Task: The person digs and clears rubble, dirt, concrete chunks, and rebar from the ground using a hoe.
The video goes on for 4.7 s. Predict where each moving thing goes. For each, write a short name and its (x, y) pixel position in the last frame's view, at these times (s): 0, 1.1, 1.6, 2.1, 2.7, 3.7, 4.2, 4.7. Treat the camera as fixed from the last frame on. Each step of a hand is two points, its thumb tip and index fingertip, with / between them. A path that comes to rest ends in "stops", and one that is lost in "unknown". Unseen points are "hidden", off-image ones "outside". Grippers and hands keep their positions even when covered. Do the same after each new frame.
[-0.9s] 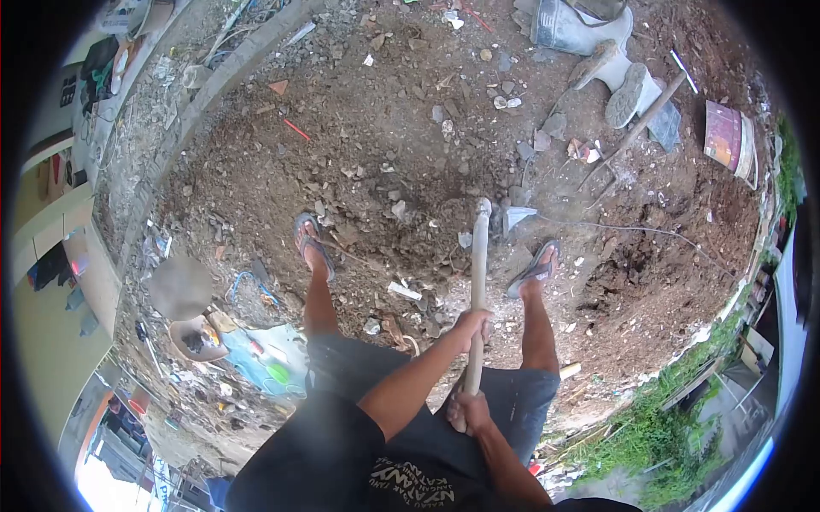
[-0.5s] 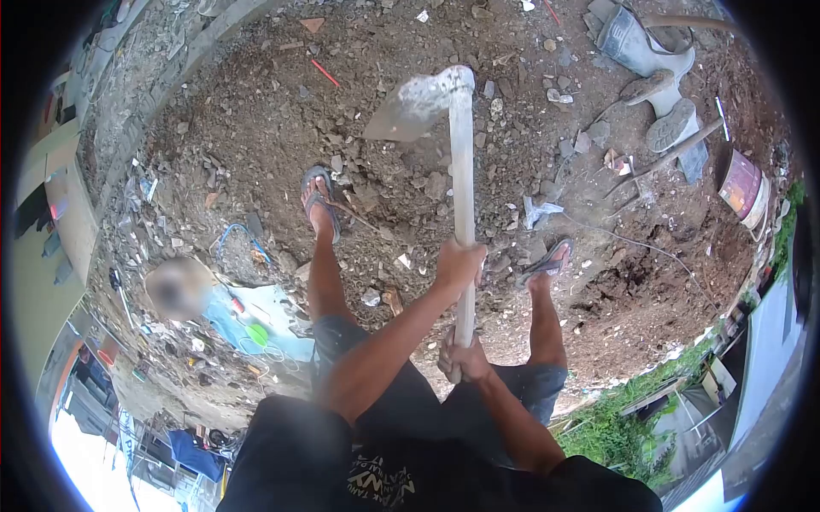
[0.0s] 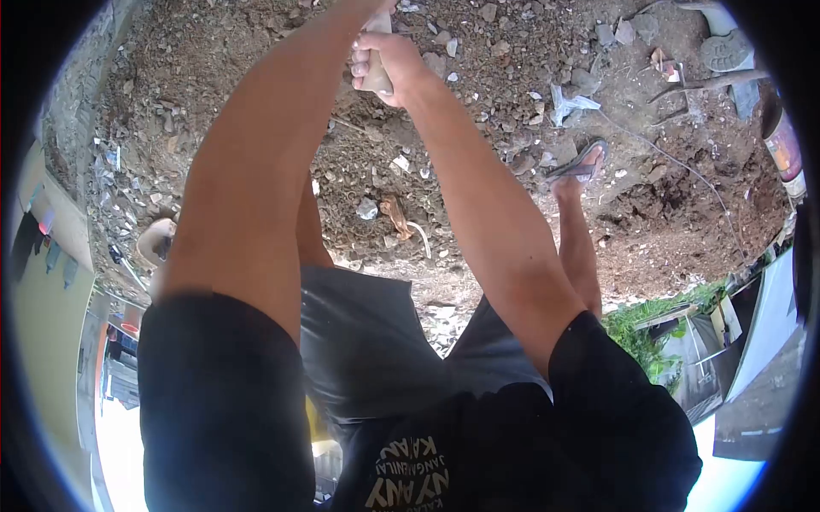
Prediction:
hoe with wooden handle: (377, 45) outside (336, 39) (480, 217) outside hidden (598, 151) outside
left hand: (396, 2)/(376, 1) outside (378, 88)/(371, 89) (506, 240)/(501, 247) outside outside (588, 184)/(576, 181) (608, 60)/(589, 47)
right hand: (361, 59)/(366, 60) (237, 67)/(240, 62) (353, 162)/(356, 167) (472, 373)/(476, 368) (515, 38)/(518, 44) (607, 33)/(603, 24) (552, 280)/(551, 285) (549, 194)/(553, 177)

